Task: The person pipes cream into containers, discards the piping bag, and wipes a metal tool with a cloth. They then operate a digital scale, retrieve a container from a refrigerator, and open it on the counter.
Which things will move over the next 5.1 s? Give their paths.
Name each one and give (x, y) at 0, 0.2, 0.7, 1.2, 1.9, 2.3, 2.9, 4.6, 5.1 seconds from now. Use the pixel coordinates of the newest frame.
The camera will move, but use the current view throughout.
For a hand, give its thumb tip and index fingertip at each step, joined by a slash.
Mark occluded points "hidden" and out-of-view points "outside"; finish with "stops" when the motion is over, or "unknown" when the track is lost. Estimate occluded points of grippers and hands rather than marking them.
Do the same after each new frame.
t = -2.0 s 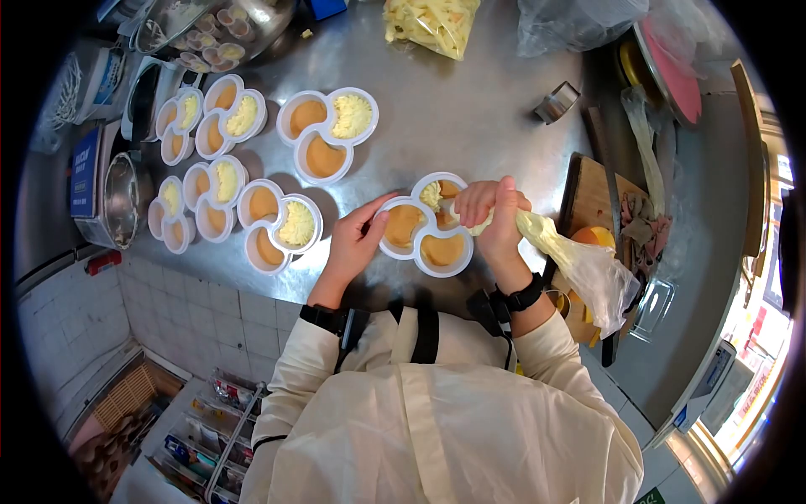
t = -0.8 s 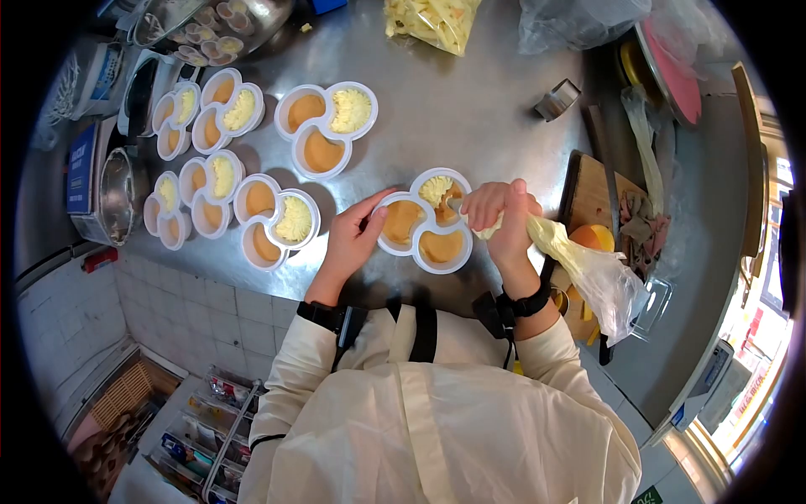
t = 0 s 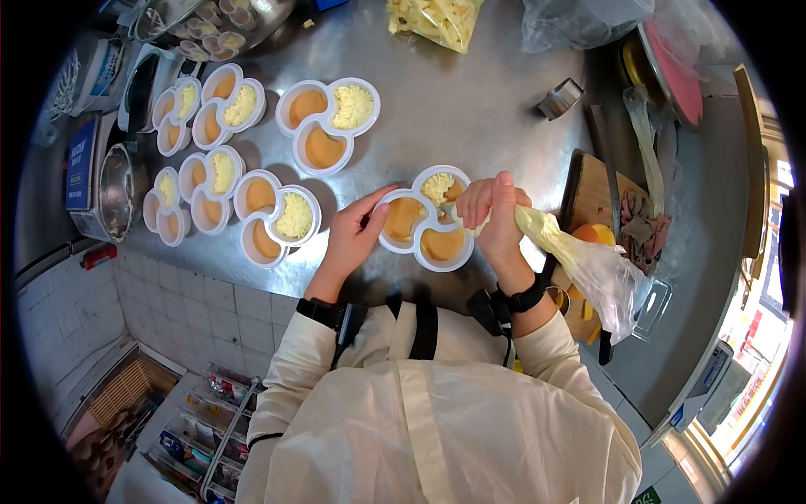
plastic piping bag of yellow cream: (560, 246) (561, 251) (564, 229) (570, 215) (568, 186) (629, 228) (551, 227) (544, 220) (543, 233)
white three-compartment dessert container: (427, 219) (426, 219) (427, 219) (427, 219) (427, 221) (428, 208) (409, 204) stops
metal piping nozzle: hidden hidden hidden hidden hidden (537, 206) (445, 232) hidden hidden
left hand: (387, 204)/(394, 185) (387, 203)/(394, 184) (388, 204)/(394, 184) (387, 204)/(392, 185) (386, 200)/(392, 184) (400, 169)/(389, 136) (372, 219)/(370, 199) (370, 196)/(374, 177) (370, 195)/(375, 177)
right hand: (510, 170)/(483, 215) (522, 171)/(487, 213) (497, 157)/(476, 213) (491, 148)/(481, 205) (484, 130)/(476, 182) (653, 186)/(616, 212) (507, 164)/(480, 216) (455, 165)/(456, 223) (482, 161)/(466, 214)

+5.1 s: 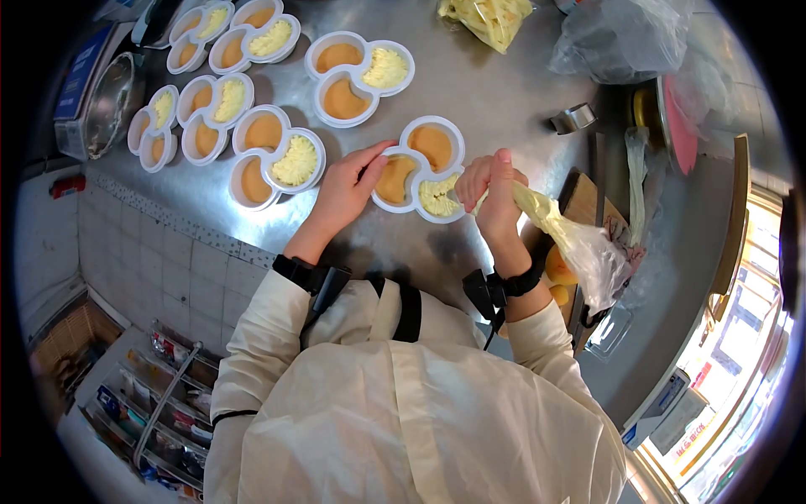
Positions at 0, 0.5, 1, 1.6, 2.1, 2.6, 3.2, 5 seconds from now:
plastic piping bag of yellow cream: (554, 224) (542, 228) (561, 240) (597, 296) (600, 340) (564, 335) (355, 256) (311, 172)
white three-compartment dessert container: (422, 171) (421, 171) (421, 172) (430, 169) (441, 165) (436, 159) stops
metal piping nozzle: hidden hidden (469, 192) (533, 227) (556, 267) (502, 262) (285, 188) hidden
left hand: (385, 156)/(392, 141) (383, 157)/(392, 141) (385, 158)/(391, 144) (406, 195)/(406, 176) (411, 203)/(418, 180) (299, 248)/(316, 231) (216, 183)/(233, 181) unknown
right hand: (512, 147)/(482, 193) (499, 150)/(473, 194) (538, 161)/(504, 201) (609, 233)/(564, 252) (618, 278)/(575, 290) (580, 265)/(537, 282) (371, 167)/(325, 213) (309, 113)/(285, 165)

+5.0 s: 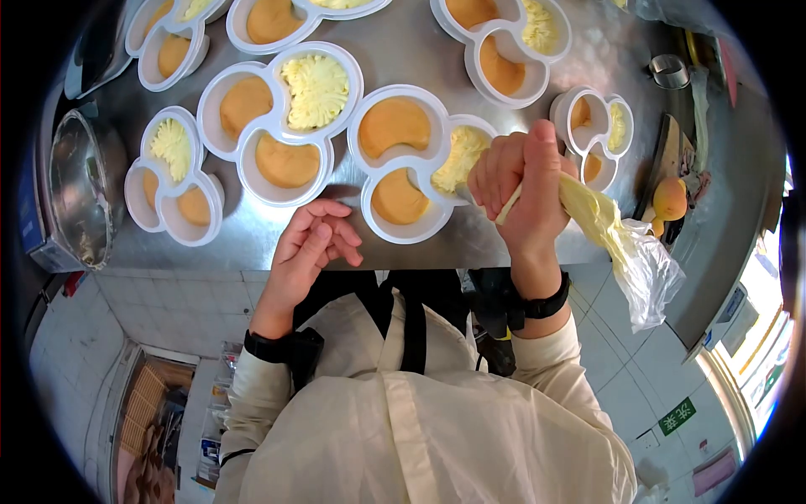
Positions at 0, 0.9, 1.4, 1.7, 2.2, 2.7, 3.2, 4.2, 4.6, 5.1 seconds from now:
plastic piping bag of yellow cream: (604, 227) (654, 344) (614, 301) (620, 281) (630, 234) (658, 282) (630, 396) (588, 394) (516, 430) (489, 466)
metal piping nozzle: hidden (581, 259) hidden hidden hidden (511, 204) (585, 327) hidden hidden hidden
right hand: (550, 121)/(513, 196) (683, 269)/(632, 296) (599, 168)/(529, 219) (571, 137)/(517, 196) (514, 103)/(499, 177) (652, 158)/(591, 216) (666, 330)/(622, 350) (498, 381)/(492, 394) (443, 373)/(434, 386) (462, 409)/(437, 412)

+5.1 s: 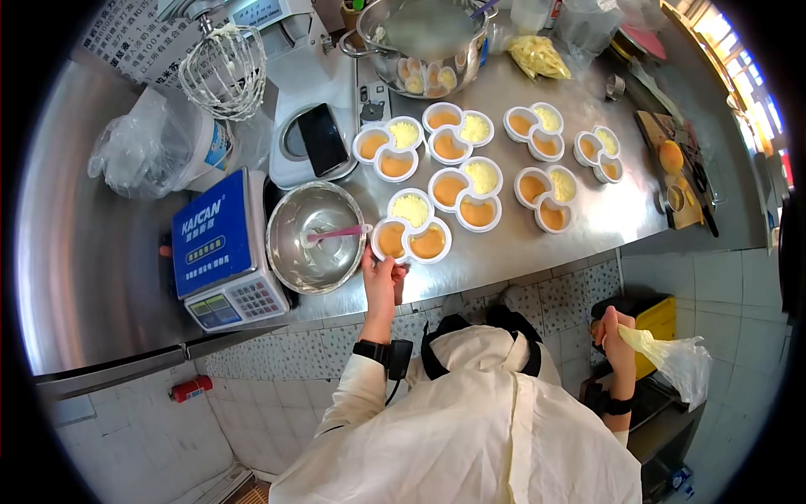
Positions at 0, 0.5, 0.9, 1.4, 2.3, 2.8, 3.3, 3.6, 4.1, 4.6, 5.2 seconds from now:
plastic piping bag of yellow cream: (655, 350) (664, 353) (582, 190) (442, 165) (425, 170) (409, 172) (512, 143) (650, 227) (687, 385) (702, 364) (713, 373)
metal piping nozzle: hidden hidden (504, 192) (406, 212) (402, 221) (400, 226) (458, 183) (568, 212) hidden hidden hidden
left hand: (389, 252)/(378, 239) (393, 256)/(385, 241) (388, 260)/(378, 244) (390, 263)/(371, 245) (393, 264)/(370, 249) (393, 264)/(370, 248) (392, 261)/(375, 245) (389, 256)/(377, 241) (405, 279)/(408, 270) (682, 385)/(705, 347) (715, 369)/(728, 362)
right hand: (611, 302)/(602, 333) (633, 285)/(617, 316) (561, 148)/(543, 195) (395, 160)/(415, 196) (379, 182)/(407, 206) (373, 179)/(397, 204) (468, 119)/(488, 164) (614, 172)/(603, 217) (682, 335)/(662, 359) (665, 365)/(659, 358) (701, 365)/(715, 353)

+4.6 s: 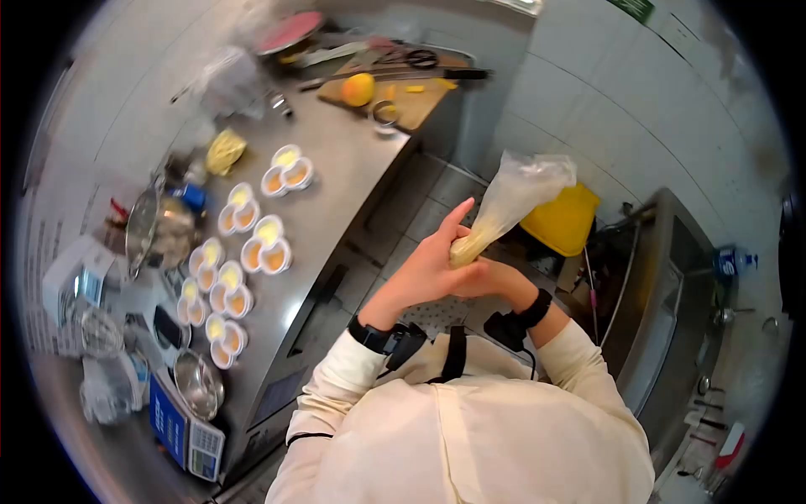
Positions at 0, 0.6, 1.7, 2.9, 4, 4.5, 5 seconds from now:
plastic piping bag of yellow cream: (501, 212) (559, 196) (574, 209) (589, 197) (585, 189) (583, 209) (578, 201)
left hand: (479, 267)/(467, 200) (561, 183)/(575, 153) (581, 200)/(588, 195) (584, 184)/(584, 171) (586, 175)/(587, 168) (588, 195)/(592, 189) (589, 192)/(597, 183)
right hand: (435, 271)/(433, 268) (538, 200)/(541, 169) (555, 187)/(561, 170) (565, 185)/(571, 171) (565, 184)/(569, 167) (566, 193)/(567, 178) (560, 186)/(562, 173)

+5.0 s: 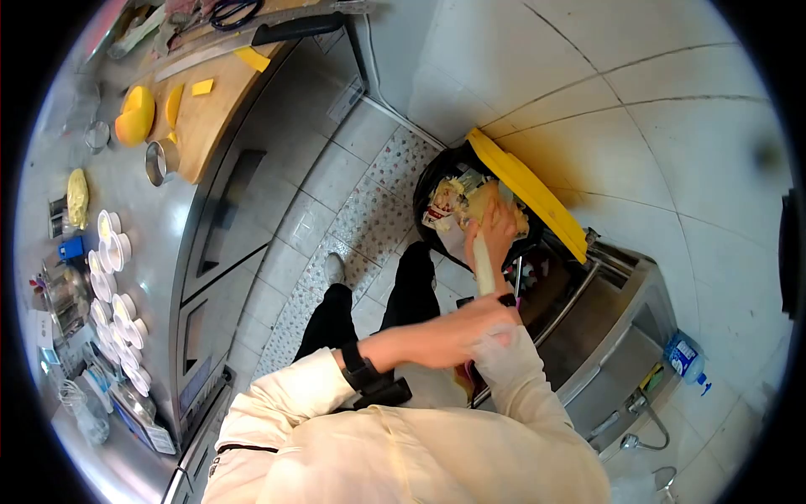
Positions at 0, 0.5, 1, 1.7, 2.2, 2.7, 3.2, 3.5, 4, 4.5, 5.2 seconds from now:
plastic piping bag of yellow cream: (486, 283) (445, 294) (453, 302) (468, 260) (481, 259) (478, 267) (476, 269) (462, 238) (462, 238) (462, 238) hidden
metal piping nozzle: hidden (461, 222) (472, 246) (479, 249) (489, 248) (487, 260) (487, 261) (504, 264) (497, 274) (501, 278) (133, 357)
left hand: (479, 335)/(502, 328) (450, 207)/(469, 227) (469, 226)/(480, 238) (470, 236)/(489, 249) (486, 234)/(504, 244) (481, 247)/(495, 258) (491, 260)/(498, 270) (452, 269)/(455, 276) (350, 265)/(358, 269) (328, 272)/(343, 269) (125, 389)/(137, 377)
right hand: (482, 217)/(494, 195) (462, 262)/(467, 262) (474, 258)/(473, 256) (474, 267)/(478, 247) (498, 258)/(504, 259) (483, 277)/(486, 257) (479, 283)/(489, 261) (492, 282)/(504, 266) (485, 286)/(495, 271) (484, 297)/(498, 279) (181, 368)/(148, 355)

